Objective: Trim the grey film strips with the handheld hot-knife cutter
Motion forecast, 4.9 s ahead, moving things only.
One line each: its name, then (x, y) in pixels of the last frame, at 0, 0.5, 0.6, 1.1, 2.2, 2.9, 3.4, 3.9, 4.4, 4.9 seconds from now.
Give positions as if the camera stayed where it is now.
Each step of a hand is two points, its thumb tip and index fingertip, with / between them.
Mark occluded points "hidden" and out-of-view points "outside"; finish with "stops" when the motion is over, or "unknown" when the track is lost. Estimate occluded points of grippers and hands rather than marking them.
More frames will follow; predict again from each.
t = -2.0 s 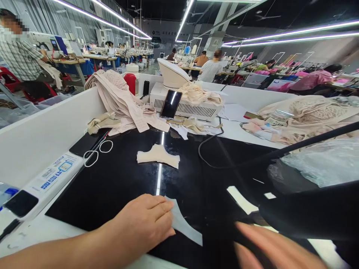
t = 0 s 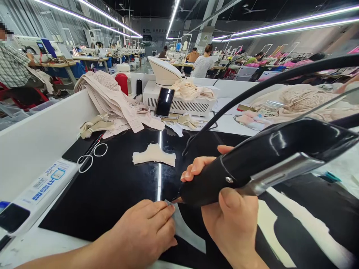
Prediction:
black handheld hot-knife cutter: (268, 161) (265, 161) (263, 161) (341, 203) outside (291, 193) (237, 177) (232, 178) (228, 176) (231, 179)
grey translucent film piece: (180, 224) (180, 225) (180, 225) (179, 225) (178, 224) (166, 213) (155, 216) (156, 219) (153, 223) (153, 222)
left hand: (180, 236)/(171, 224) (178, 237)/(171, 225) (179, 236)/(171, 224) (182, 251)/(177, 225) (180, 249)/(177, 225) (145, 206)/(150, 199) (141, 218)/(144, 214) (141, 220)/(145, 215) (136, 230)/(143, 224) (134, 223)/(141, 221)
right hand: (224, 183)/(220, 151) (220, 180)/(218, 150) (217, 179)/(215, 150) (276, 218)/(268, 173) unknown

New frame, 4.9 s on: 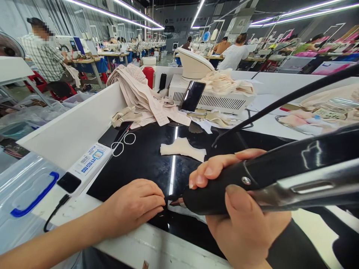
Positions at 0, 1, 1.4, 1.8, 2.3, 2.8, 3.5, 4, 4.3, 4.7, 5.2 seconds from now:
black handheld hot-knife cutter: (292, 173) (355, 180) (340, 177) (332, 179) (318, 195) (320, 203) outside (355, 175) (358, 177) outside hidden
grey translucent film piece: (179, 208) (194, 213) (194, 215) (193, 216) (188, 217) (182, 218) (190, 195) (186, 202) stops
left hand: (162, 206)/(167, 206) (178, 213)/(192, 200) (175, 228)/(192, 201) (177, 236)/(197, 202) (177, 241)/(196, 201) (176, 233)/(202, 202) (182, 191)/(189, 184) (196, 233)/(200, 194) stops
right hand: (220, 175)/(238, 155) (267, 176)/(285, 157) (251, 177)/(267, 157) (249, 179)/(267, 161) (243, 193)/(260, 170) (235, 199)/(250, 173) (285, 175)/(311, 160) (260, 173)/(281, 159) (263, 173)/(283, 160) (269, 189)/(289, 169) (294, 212)/(303, 184)

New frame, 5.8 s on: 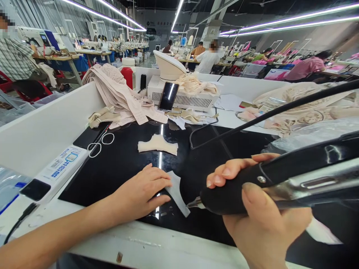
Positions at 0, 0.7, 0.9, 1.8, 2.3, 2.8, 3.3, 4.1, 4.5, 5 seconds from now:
black handheld hot-knife cutter: (297, 176) (295, 175) (289, 173) (286, 173) (285, 181) (283, 191) (336, 178) outside outside (336, 161)
grey translucent film piece: (173, 185) (177, 203) (176, 204) (178, 199) (178, 198) (176, 198) (182, 200) (183, 201) (177, 202) (176, 201)
left hand: (168, 200)/(173, 190) (172, 210)/(179, 205) (171, 215)/(181, 208) (164, 221)/(178, 212) (165, 224)/(182, 211) (164, 227)/(178, 212) (173, 234)/(185, 212) (171, 232)/(185, 213) (166, 190)/(173, 184) (170, 188)/(171, 192)
right hand: (238, 178)/(255, 159) (235, 175)/(250, 155) (228, 181)/(242, 159) (228, 176)/(244, 159) (224, 185)/(239, 164) (217, 195)/(232, 170) (253, 174)/(278, 160) (264, 176)/(295, 166) (274, 173)/(302, 161) (216, 200)/(212, 189)

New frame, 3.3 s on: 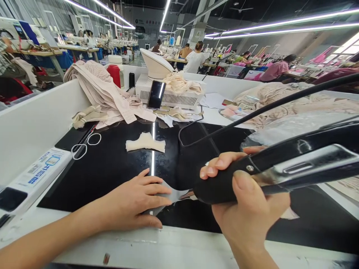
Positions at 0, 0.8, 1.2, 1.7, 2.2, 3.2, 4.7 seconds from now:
black handheld hot-knife cutter: (286, 162) (304, 170) (309, 160) (309, 141) stops
grey translucent film piece: (169, 195) (171, 196) (166, 198) (166, 197) (151, 149) (147, 141) (147, 143)
left hand: (162, 228)/(173, 206) (159, 227)/(173, 206) (155, 186)/(162, 180) (159, 185)/(159, 188) (152, 148)/(149, 147) (143, 140)/(141, 141) (218, 221)/(217, 207)
right hand: (225, 164)/(246, 150) (236, 165)/(260, 154) (243, 162)/(265, 150) (198, 191)/(194, 181) (166, 152)/(161, 156) (156, 141)/(152, 143) (241, 203)/(232, 206)

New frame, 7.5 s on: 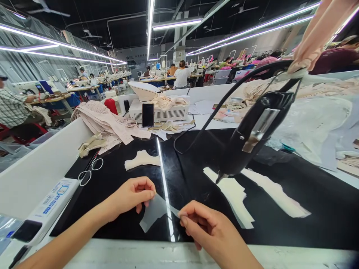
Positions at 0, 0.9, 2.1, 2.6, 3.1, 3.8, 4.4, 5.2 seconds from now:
left hand: (157, 194)/(152, 196) (159, 191)/(158, 203) (152, 204)/(151, 212) (152, 202)/(155, 209) stops
right hand: (179, 217)/(182, 226) (173, 208)/(170, 216) (252, 183)/(252, 180) (250, 185)/(253, 179) (249, 182)/(254, 179) (249, 181)/(253, 178) (249, 180)/(252, 177) (253, 178)/(253, 176)

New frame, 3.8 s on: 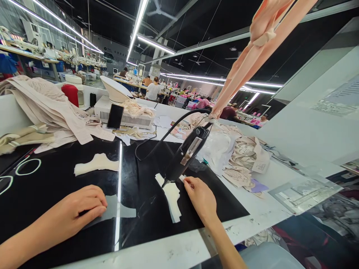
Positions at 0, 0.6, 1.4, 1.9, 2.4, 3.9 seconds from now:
right hand: (183, 182)/(185, 180) (183, 181)/(185, 179) (185, 180)/(186, 178) (200, 195)/(197, 194) (196, 203)/(193, 201) (198, 205)/(196, 210)

